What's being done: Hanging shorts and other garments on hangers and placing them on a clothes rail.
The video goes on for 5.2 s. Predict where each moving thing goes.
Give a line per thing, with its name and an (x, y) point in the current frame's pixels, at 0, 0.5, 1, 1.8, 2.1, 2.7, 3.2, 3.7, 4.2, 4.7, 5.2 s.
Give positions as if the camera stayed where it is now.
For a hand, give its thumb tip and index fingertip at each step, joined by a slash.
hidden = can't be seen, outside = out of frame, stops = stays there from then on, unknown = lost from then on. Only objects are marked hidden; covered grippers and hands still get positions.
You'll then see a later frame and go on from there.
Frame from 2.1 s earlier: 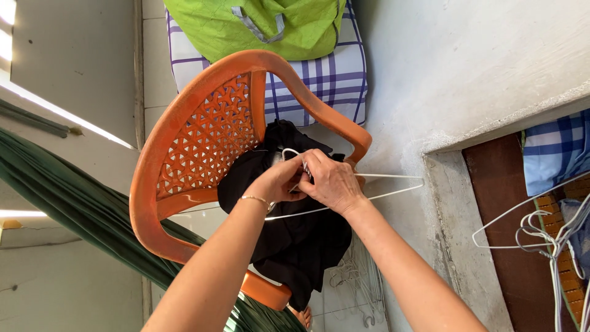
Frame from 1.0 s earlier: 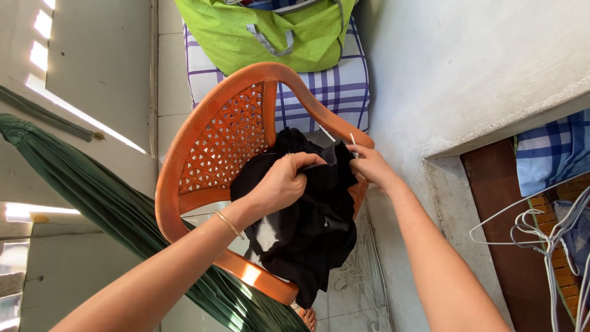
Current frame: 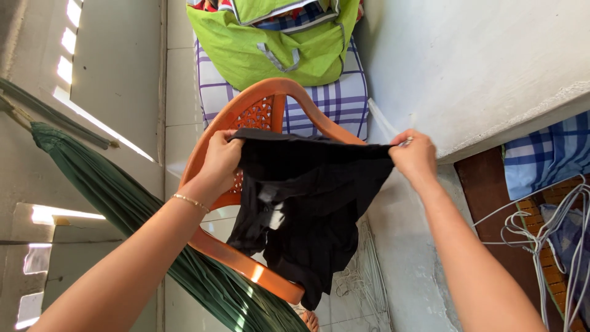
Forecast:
black shorts: (309, 180) (291, 222) (281, 220) (260, 170) (292, 196) (305, 197) hidden hidden hidden outside (357, 330)
white wire hanger: (389, 134) (388, 228) (367, 253) (339, 222) (329, 226) (341, 295) hidden hidden hidden hidden hidden
left hand: (240, 139)/(240, 136) (209, 244)/(202, 245) (242, 226)/(248, 218) (190, 128)/(188, 76) (277, 98)/(267, 72) (165, 76)/(180, 61) (43, 13)/(137, 9) (90, 44)/outside unknown
right hand: (396, 149)/(395, 144) (386, 258)/(383, 253) (362, 233)/(358, 224) (345, 201)/(340, 193) (354, 200)/(341, 196) (420, 203)/(436, 196) (534, 118)/(481, 105) (517, 118)/(518, 93) outside (544, 151)/(484, 139) (481, 251)/(440, 228)

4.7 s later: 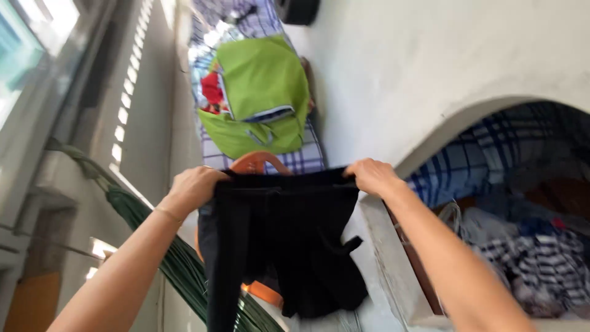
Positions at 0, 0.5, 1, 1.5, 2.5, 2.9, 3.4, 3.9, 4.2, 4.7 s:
black shorts: (281, 240) (284, 234) (302, 201) (304, 234) (307, 260) (306, 266) (308, 259) (314, 252) stops
silver notched metal hanger: hidden hidden hidden hidden (346, 311) (346, 312) (357, 327) outside (389, 325) outside
left hand: (213, 182)/(228, 179) (226, 213)/(234, 197) (265, 172)/(265, 159) (280, 203)/(275, 191) (299, 258)/(295, 247) (298, 261)/(299, 250) (301, 258)/(295, 246) (310, 251)/(305, 240) (313, 247)/(309, 234) (311, 244)/(308, 233)
right hand: (362, 177)/(346, 175) (356, 224)/(341, 217) (371, 183)/(360, 174) (356, 237)/(352, 227) (337, 326)/(338, 322) (337, 325)/(338, 322) (348, 324)/(348, 324) (380, 330)/(377, 322) (378, 308)/(376, 300) (383, 323)/(381, 323)

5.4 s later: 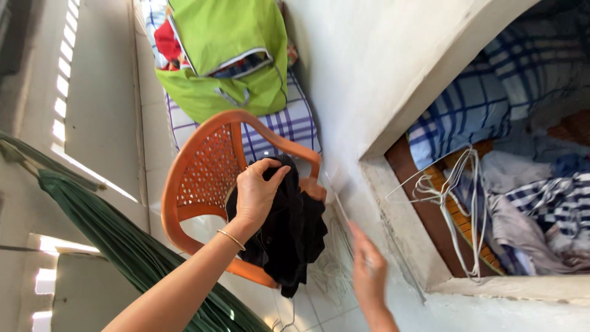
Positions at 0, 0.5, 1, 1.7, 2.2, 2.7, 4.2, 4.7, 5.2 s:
black shorts: (281, 217) (293, 198) (323, 188) (286, 231) (321, 251) (401, 124) (462, 167) (334, 213) (313, 227)
silver notched metal hanger: (350, 231) (390, 173) (445, 156) (449, 208) (449, 203) outside (550, 101) (430, 113) (393, 129)
left hand: (287, 168)/(279, 164) (248, 121)/(251, 106) (242, 84)/(259, 97) (287, 110)/(305, 143) (317, 85)/(351, 149) (342, 236)/(282, 203) (393, 279)/(392, 268) (393, 309)/(359, 302) (379, 318)/(361, 304)
right hand: (355, 242)/(354, 224) (386, 182)/(385, 187) (443, 151)/(450, 164) (505, 183)/(457, 175) (516, 207)/(463, 192) outside outside (457, 20)/(466, 49) (408, 31)/(386, 40)

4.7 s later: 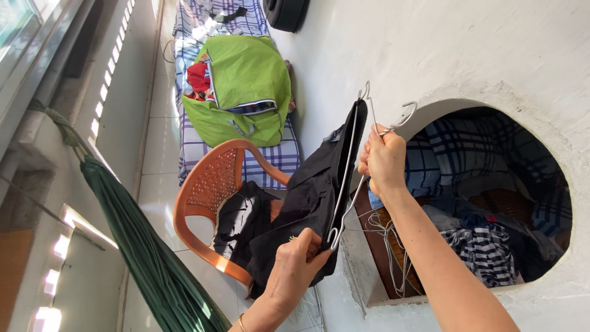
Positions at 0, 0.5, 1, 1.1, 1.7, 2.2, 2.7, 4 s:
black shorts: (309, 203) (298, 208) (329, 233) (336, 232) (439, 295) outside outside hidden
silver notched metal hanger: (361, 166) (344, 171) (367, 155) (401, 164) (585, 219) outside hidden hidden
left hand: (329, 252)/(314, 247) (321, 246)/(315, 243) (273, 206)/(268, 201) (271, 207)/(262, 202) (349, 220)/(349, 209) (394, 275)/(393, 271) outside unknown
right hand: (371, 130)/(371, 142) (352, 129)/(344, 130) (369, 125)/(356, 124) (406, 119)/(397, 124) outside/(573, 173) outside unknown

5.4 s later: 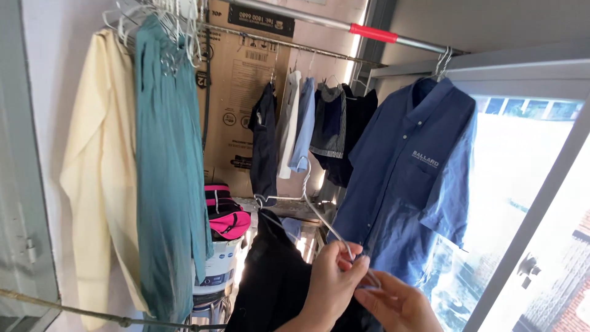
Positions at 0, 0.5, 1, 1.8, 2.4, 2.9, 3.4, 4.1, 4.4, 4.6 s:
black shorts: (277, 281) (305, 232) (294, 170) (246, 122) (245, 122) (234, 126) (229, 128) (229, 132) stops
silver notched metal hanger: (309, 212) (321, 162) (285, 92) (245, 51) (243, 52) (234, 54) stops
left hand: (367, 261)/(359, 253) (365, 183)/(354, 186) (279, 144)/(269, 129) (236, 162)/(222, 138) (230, 156)/(223, 137) (221, 160)/(213, 142) (217, 167)/(208, 155) (219, 189)/(215, 184) (220, 201)/(220, 196) (211, 211)/(208, 200)
right hand: (362, 297)/(358, 277) (359, 198)/(356, 195) (313, 96)/(306, 102) (257, 48)/(255, 54) (250, 48)/(248, 54) (240, 52)/(239, 59) (255, 69)/(259, 78) (239, 154)/(240, 145) (234, 181)/(235, 175) (231, 212)/(233, 206)

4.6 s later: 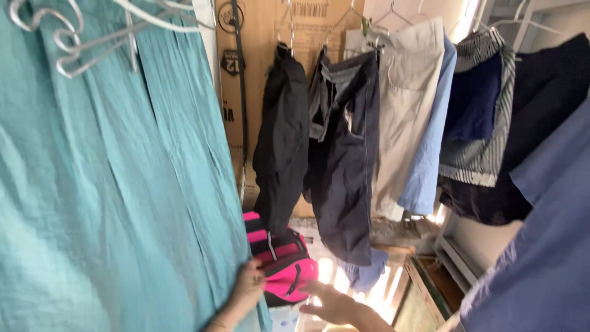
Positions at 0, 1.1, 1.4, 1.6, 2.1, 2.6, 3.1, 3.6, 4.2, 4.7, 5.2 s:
left hand: (265, 277)/(259, 259) outside/(250, 324) outside outside outside outside unknown
right hand: (300, 310)/(301, 288) outside outside outside outside outside unknown

